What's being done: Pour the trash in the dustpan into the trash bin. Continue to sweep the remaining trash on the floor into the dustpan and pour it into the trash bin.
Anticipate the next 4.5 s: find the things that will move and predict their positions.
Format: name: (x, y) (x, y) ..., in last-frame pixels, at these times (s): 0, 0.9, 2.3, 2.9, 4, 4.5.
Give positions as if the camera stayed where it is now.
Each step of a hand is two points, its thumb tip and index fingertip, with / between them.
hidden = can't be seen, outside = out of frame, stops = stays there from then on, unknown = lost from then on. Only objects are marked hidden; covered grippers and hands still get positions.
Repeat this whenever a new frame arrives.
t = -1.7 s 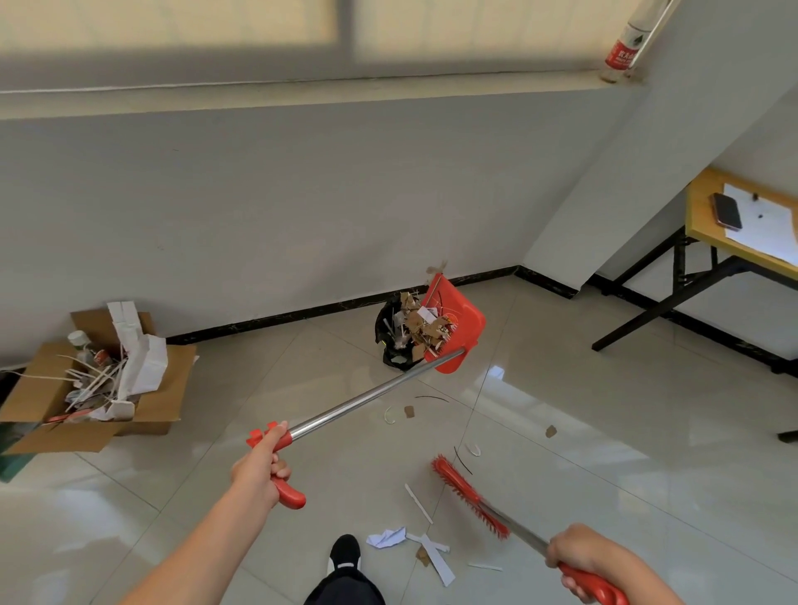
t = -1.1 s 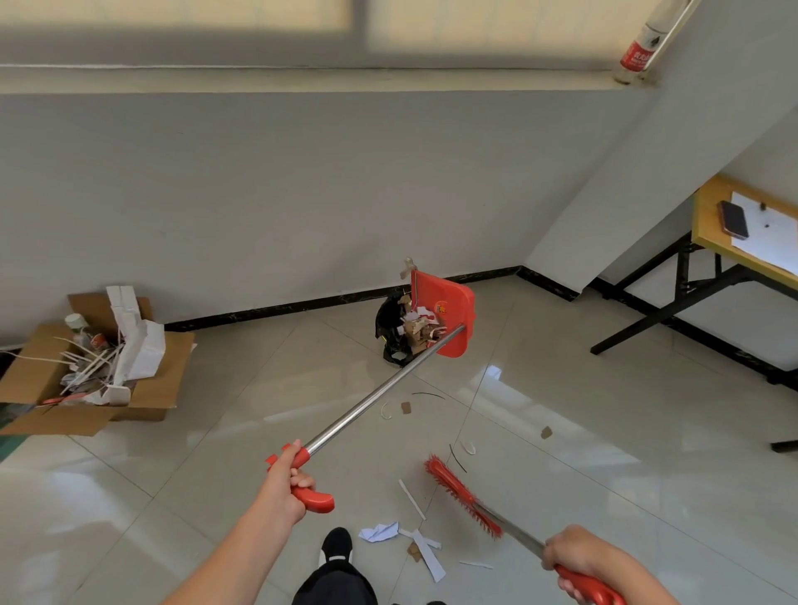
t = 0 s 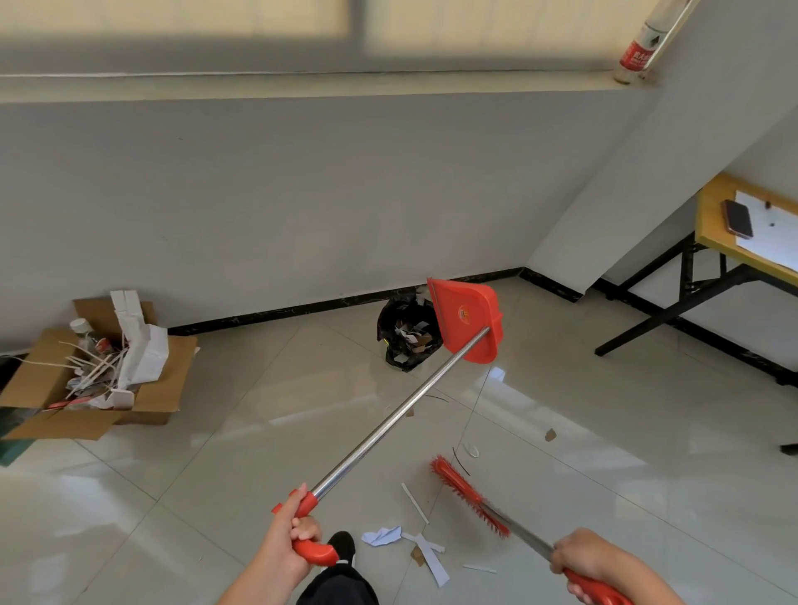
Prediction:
red long-handled dustpan: (466, 319) (476, 389) (407, 323) (406, 338) (301, 417) (341, 447)
red broom with metal handle: (473, 496) (528, 443) (445, 259) (495, 299) (406, 390) (430, 428)
clump of dust and debris: hidden hidden (438, 350) (445, 354) (396, 445) (406, 453)
left hand: (306, 486)/(297, 507) (294, 390)/(277, 394) (349, 331)/(339, 322) (343, 342)/(327, 338) (263, 408)/(247, 411) (278, 445)/(265, 447)
right hand: (565, 580)/(569, 577) (616, 543)/(610, 541) (513, 290)/(492, 285) (578, 352)/(552, 336) (496, 486)/(481, 458) (529, 525)/(500, 492)

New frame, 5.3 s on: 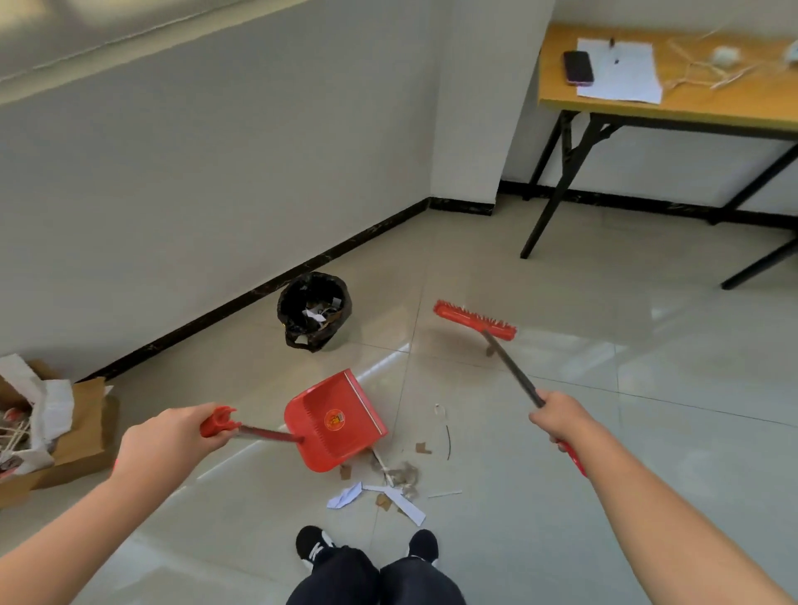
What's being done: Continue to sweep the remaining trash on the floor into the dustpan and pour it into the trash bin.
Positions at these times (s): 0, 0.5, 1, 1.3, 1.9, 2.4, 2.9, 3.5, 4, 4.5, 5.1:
red long-handled dustpan: (334, 422) (382, 413) (282, 421) (218, 417) (185, 413) (204, 423) (188, 428) (145, 408) (111, 439) (58, 500) outside
red broom with metal handle: (475, 321) (510, 340) (395, 448) (354, 462) (347, 525) (243, 463) (199, 445) (276, 450) (241, 414) (190, 503) (23, 508)
crumpled white paper: (345, 495) (345, 495) (345, 495) (345, 495) (345, 495) (331, 492) (271, 481) (262, 485) (262, 485) (262, 485) (198, 497)
flat white paper strip: (405, 505) (405, 505) (405, 505) (405, 505) (405, 505) (225, 462) (170, 458) (162, 432) (138, 458) (89, 526) outside
small brown cardboard scrap: (490, 351) (492, 349) (406, 450) (363, 462) (312, 454) hidden hidden hidden hidden hidden hidden
clump of dust and debris: (403, 476) (403, 476) (403, 476) (403, 476) (403, 476) (359, 446) (305, 442) (265, 423) (233, 447) (202, 477) (208, 474)
left hand: (234, 434)/(224, 426) (297, 404)/(293, 397) (233, 377)/(229, 374) (190, 363)/(186, 355) (178, 376)/(171, 371) (192, 390)/(197, 380) (172, 387)/(183, 377) (109, 373)/(116, 364) (37, 417)/(46, 407) (3, 462)/(14, 450) outside
right hand: (543, 418)/(530, 398) (551, 451)/(540, 443) outside outside outside (218, 549)/(210, 547) (193, 591)/(224, 573) (268, 532)/(257, 529) (221, 525)/(232, 512) outside outside

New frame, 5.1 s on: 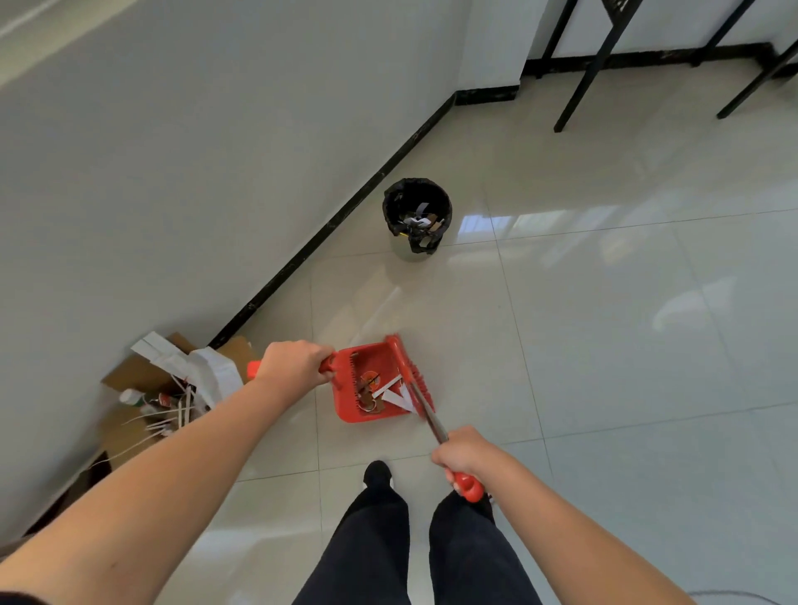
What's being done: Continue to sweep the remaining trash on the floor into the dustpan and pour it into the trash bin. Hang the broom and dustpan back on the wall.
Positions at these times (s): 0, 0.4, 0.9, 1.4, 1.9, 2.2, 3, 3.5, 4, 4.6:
red long-handled dustpan: (370, 380) (347, 389) (354, 399) (494, 306) (621, 172) (558, 153) (454, 145) (470, 131) (550, 53) (733, 131)
red broom with metal handle: (410, 375) (369, 387) (444, 340) (569, 371) (629, 332) (618, 277) (518, 224) (512, 252) (575, 240) (737, 198)
crumpled white paper: (407, 395) (376, 403) (387, 381) (474, 291) (520, 197) (472, 190) hidden hidden hidden hidden
flat white paper strip: (395, 400) (363, 408) (373, 402) (475, 310) (564, 192) (513, 172) hidden hidden hidden hidden
clump of dust and debris: (369, 395) (359, 390) (371, 410) (472, 322) (569, 200) (522, 173) hidden hidden hidden hidden
left hand: (332, 366)/(325, 361) (314, 377)/(307, 370) (295, 359)/(272, 364) (382, 245)/(361, 246) (428, 221)/(417, 242) (404, 253)/(401, 274) (384, 296)/(383, 300) (388, 294)/(387, 298) (390, 218)/(385, 230) (676, 99)/(645, 99)
right hand: (445, 463)/(441, 463) (473, 453)/(470, 443) (529, 428)/(517, 422) (658, 434)/(660, 434) (729, 386)/(733, 384) (723, 333)/(717, 333) (628, 262)/(620, 261) (619, 263)/(610, 260) (674, 259)/(681, 254) outside

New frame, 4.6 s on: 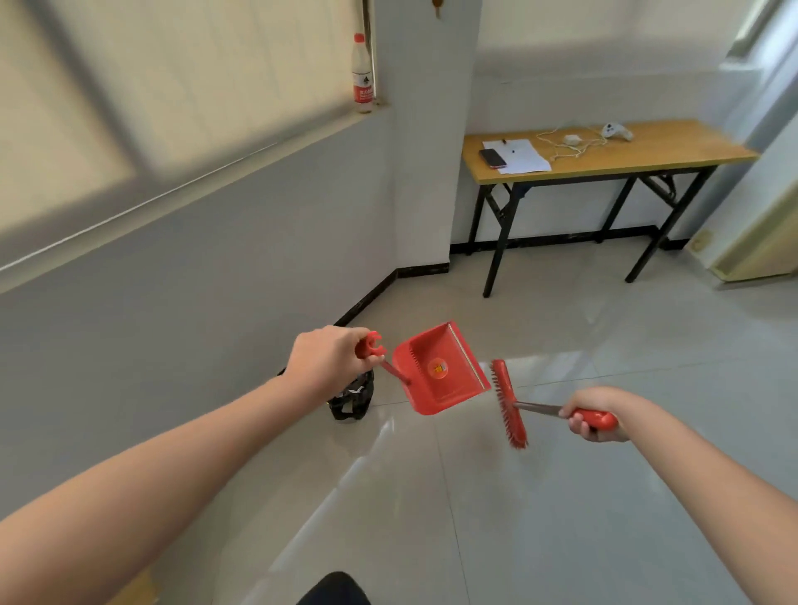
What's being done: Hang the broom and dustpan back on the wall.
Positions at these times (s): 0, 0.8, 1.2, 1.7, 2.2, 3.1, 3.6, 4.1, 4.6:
red long-handled dustpan: (438, 368) (444, 288) (447, 262) (462, 214) (447, 177) (452, 122) (450, 131) (454, 133) (449, 141)
red broom with metal handle: (509, 403) (472, 277) (450, 236) (467, 178) (443, 144) (448, 76) (442, 88) (443, 93) (441, 86)
left hand: (382, 348)/(370, 344) (430, 293)/(429, 288) (456, 240)/(459, 237) (457, 193)/(458, 193) (445, 161)/(444, 163) (449, 77)/(442, 77) (441, 85)/(435, 89) (442, 86)/(435, 85) (433, 94)/(432, 88)
right hand: (571, 424)/(571, 420) (506, 279)/(507, 274) (470, 216)/(470, 210) (477, 160)/(478, 155) (449, 123)/(454, 122) (440, 35)/(438, 40) (434, 46)/(432, 51) (435, 53)/(432, 60) (441, 61)/(442, 75)

